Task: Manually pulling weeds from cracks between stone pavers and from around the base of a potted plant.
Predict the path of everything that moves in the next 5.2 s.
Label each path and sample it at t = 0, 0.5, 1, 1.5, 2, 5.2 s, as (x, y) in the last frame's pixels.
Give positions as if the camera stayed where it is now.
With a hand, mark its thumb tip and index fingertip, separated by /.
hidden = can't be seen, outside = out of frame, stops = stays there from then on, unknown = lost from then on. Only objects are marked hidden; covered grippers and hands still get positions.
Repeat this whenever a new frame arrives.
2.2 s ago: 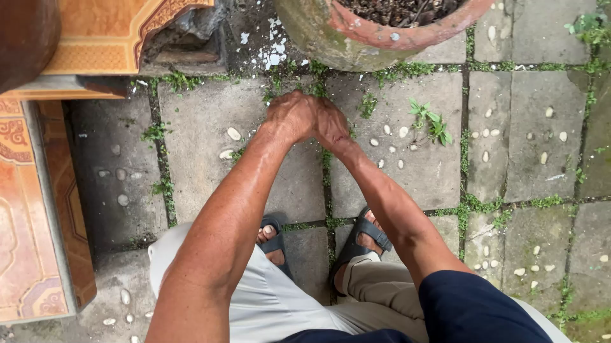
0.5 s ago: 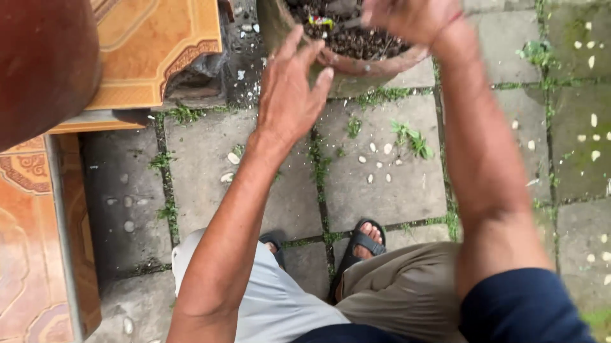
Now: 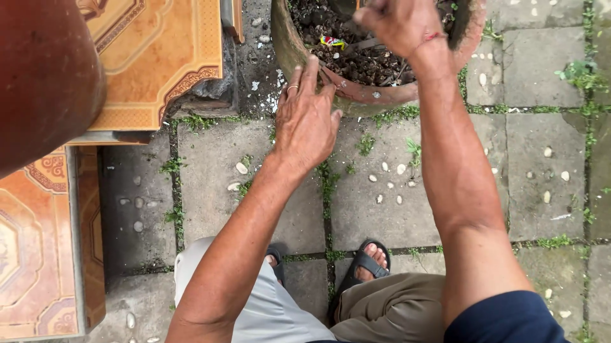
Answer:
left hand: (337, 116)/(326, 86) (344, 92)/(321, 28) (347, 91)/(324, 30) (347, 93)/(325, 34) (347, 92)/(323, 36) (413, 58)/(400, 41)
right hand: (359, 17)/(373, 16) outside outside outside outside unknown

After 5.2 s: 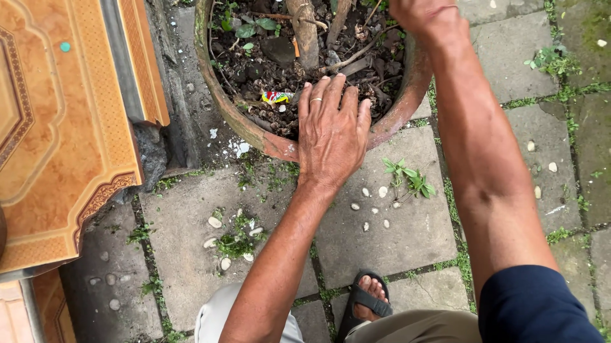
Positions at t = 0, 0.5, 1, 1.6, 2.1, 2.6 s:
left hand: (369, 105)/(352, 87) (380, 115)/(355, 79) (384, 110)/(356, 76) (404, 133)/(389, 97) (426, 226)/(437, 200) (392, 195)/(402, 192)

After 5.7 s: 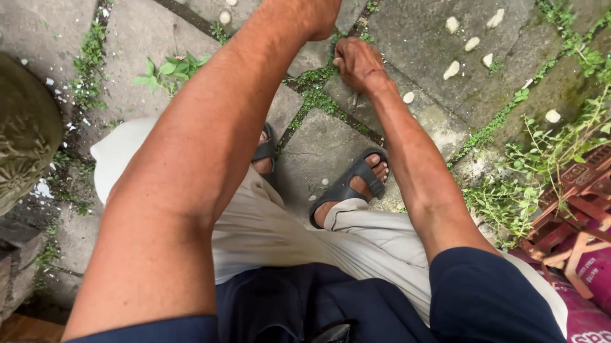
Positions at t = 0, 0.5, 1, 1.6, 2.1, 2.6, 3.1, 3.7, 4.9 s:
left hand: (312, 22)/(318, 15) (323, 37)/(328, 22) (321, 39)/(325, 26) (338, 37)/(332, 21) (342, 33)/(347, 25) (343, 23)/(349, 14) (344, 27)/(350, 17) (357, 13)/outside (349, 26)/outside
right hand: (336, 60)/(344, 60) (340, 39)/(348, 46) (347, 39)/(359, 49) (350, 43)/(353, 50) (366, 19)/(376, 16) (370, 27)/(367, 25) outside outside outside

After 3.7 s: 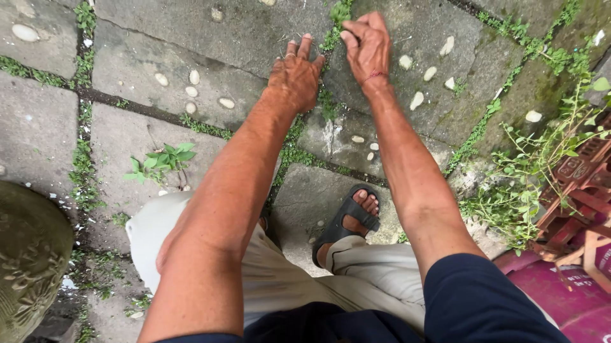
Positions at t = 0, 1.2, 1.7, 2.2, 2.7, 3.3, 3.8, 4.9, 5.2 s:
left hand: (306, 78)/(321, 53) (303, 87)/(316, 53) (303, 89)/(316, 54) (304, 89)/(317, 54) (305, 90)/(317, 54) (306, 89)/(317, 53) (306, 95)/(317, 53) (297, 89)/(317, 55) (300, 87)/(319, 54)
right hand: (344, 33)/(344, 23) (334, 38)/(336, 33) (329, 39)/(331, 30) (332, 39)/(334, 33) (336, 35)/(338, 34) (337, 29)/(341, 32) (336, 34)/(337, 32) (327, 61)/(329, 59) (338, 45)/(340, 33)

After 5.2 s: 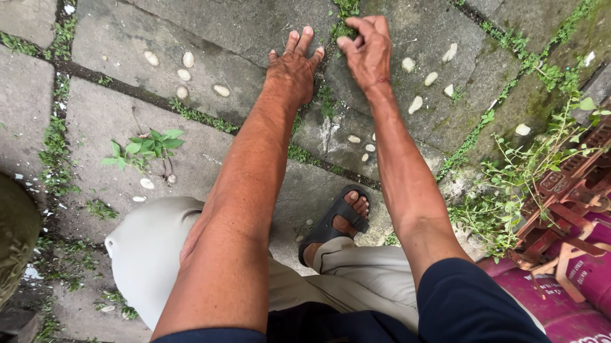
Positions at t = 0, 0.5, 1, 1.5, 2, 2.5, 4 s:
small green weed tuft: (345, 13) (345, 13) (345, 13) outside (342, 3) (344, 3) outside
left hand: (300, 80)/(322, 47) (313, 71)/(319, 52) (312, 62)/(331, 22) (313, 68)/(332, 27) (313, 69)/(334, 26) (312, 70)/(334, 26) (310, 80)/(332, 30)
right hand: (342, 39)/(345, 27) (348, 23)/(355, 3) (358, 8)/outside outside outside outside (345, 34)/(344, 32)

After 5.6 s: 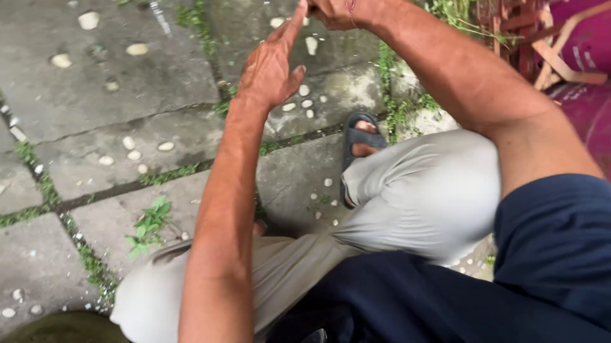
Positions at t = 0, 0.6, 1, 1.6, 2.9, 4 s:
left hand: (300, 72)/(297, 3) (334, 106)/(349, 58) (367, 88)/(372, 53) (365, 40)/(366, 37) (343, 54)/(349, 49) (347, 59)/(355, 51)
right hand: (320, 19)/(320, 17) (373, 69)/(380, 60) (389, 52)/(390, 54) (396, 36)/(392, 39) (384, 40)/(387, 40) (381, 36)/(384, 30)

